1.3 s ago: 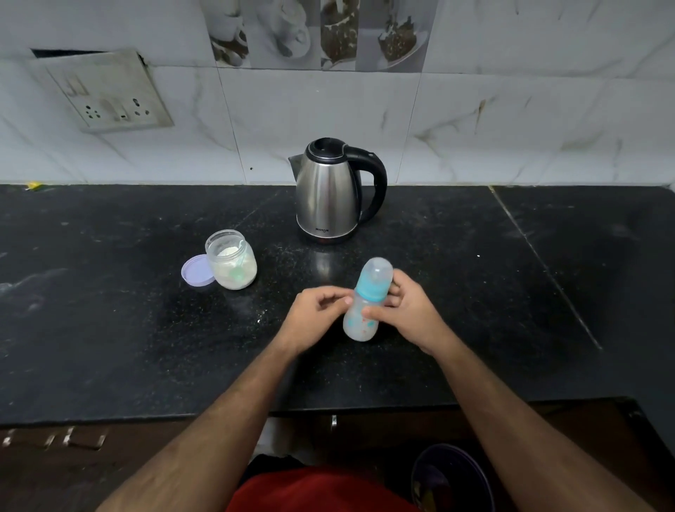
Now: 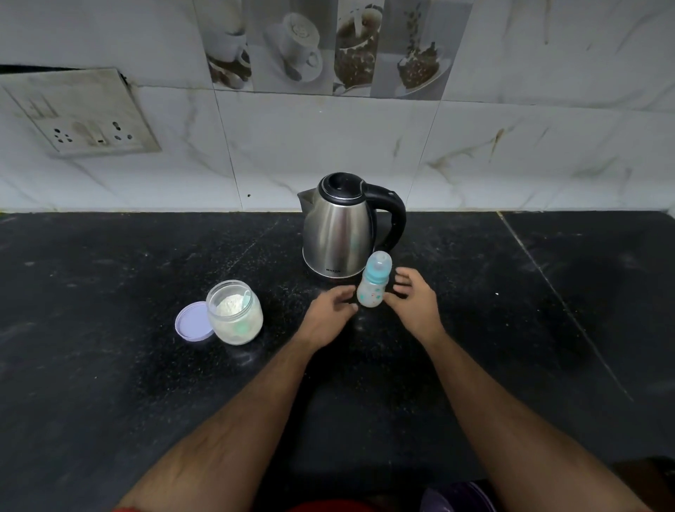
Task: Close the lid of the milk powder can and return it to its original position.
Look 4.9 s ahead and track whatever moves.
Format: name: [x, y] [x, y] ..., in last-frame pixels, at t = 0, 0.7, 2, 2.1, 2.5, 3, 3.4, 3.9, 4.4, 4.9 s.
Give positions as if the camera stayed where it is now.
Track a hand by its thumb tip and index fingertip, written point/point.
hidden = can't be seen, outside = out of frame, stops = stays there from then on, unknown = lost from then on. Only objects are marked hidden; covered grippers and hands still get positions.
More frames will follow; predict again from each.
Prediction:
clear jar of milk powder: [234, 314] [234, 314] [262, 293] [268, 296] [272, 303] [268, 311] [270, 315] [272, 318] [268, 319] [280, 317]
round lavender jar lid: [194, 321] [194, 321] [194, 321] [194, 321] [202, 316] [230, 253] [252, 274] [257, 276] [260, 283] [268, 278]
left hand: [355, 307]/[353, 287] [219, 359]/[221, 347] [222, 275]/[212, 262] [215, 288]/[199, 272] [219, 330]/[204, 289] [230, 243]/[228, 244] [258, 277]/[263, 253] [274, 254]/[292, 259] [282, 271]/[291, 265] [249, 276]/[255, 258]
right hand: [384, 299]/[397, 274] [270, 349]/[272, 327] [245, 332]/[272, 280] [251, 336]/[276, 284] [253, 344]/[283, 291] [248, 353]/[279, 297] [251, 353]/[280, 298] [251, 354]/[277, 296] [241, 346]/[275, 290] [261, 345]/[282, 292]

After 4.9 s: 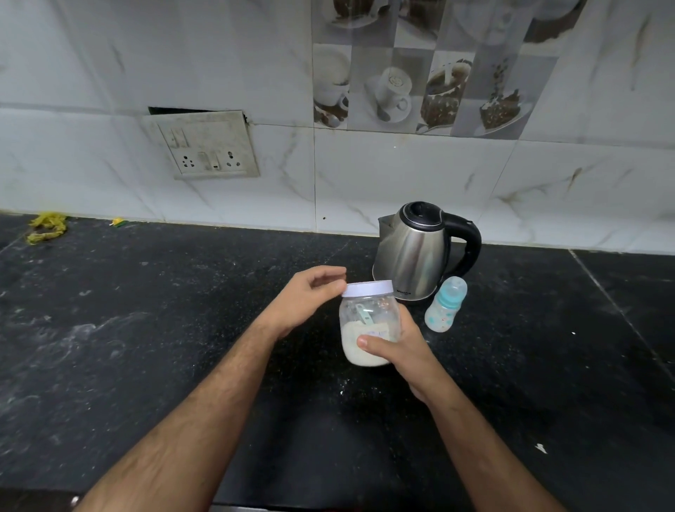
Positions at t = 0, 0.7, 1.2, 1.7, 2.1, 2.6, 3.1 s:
clear jar of milk powder: [369, 326] [377, 330] [388, 321] [389, 320] [394, 323] [389, 331] [389, 309]
round lavender jar lid: [367, 288] [373, 292] [385, 279] [394, 278] [395, 288] [392, 311] [392, 292]
left hand: [344, 286]/[349, 271] [373, 299]/[363, 268] [408, 284]/[399, 263] [413, 288]/[402, 272] [373, 300]/[376, 292] [385, 342]/[375, 309] [389, 320]/[375, 290]
right hand: [356, 348]/[370, 304] [361, 353]/[379, 302] [365, 345]/[394, 289] [367, 341]/[396, 287] [374, 347]/[405, 297] [378, 354]/[400, 315] [381, 331]/[401, 297]

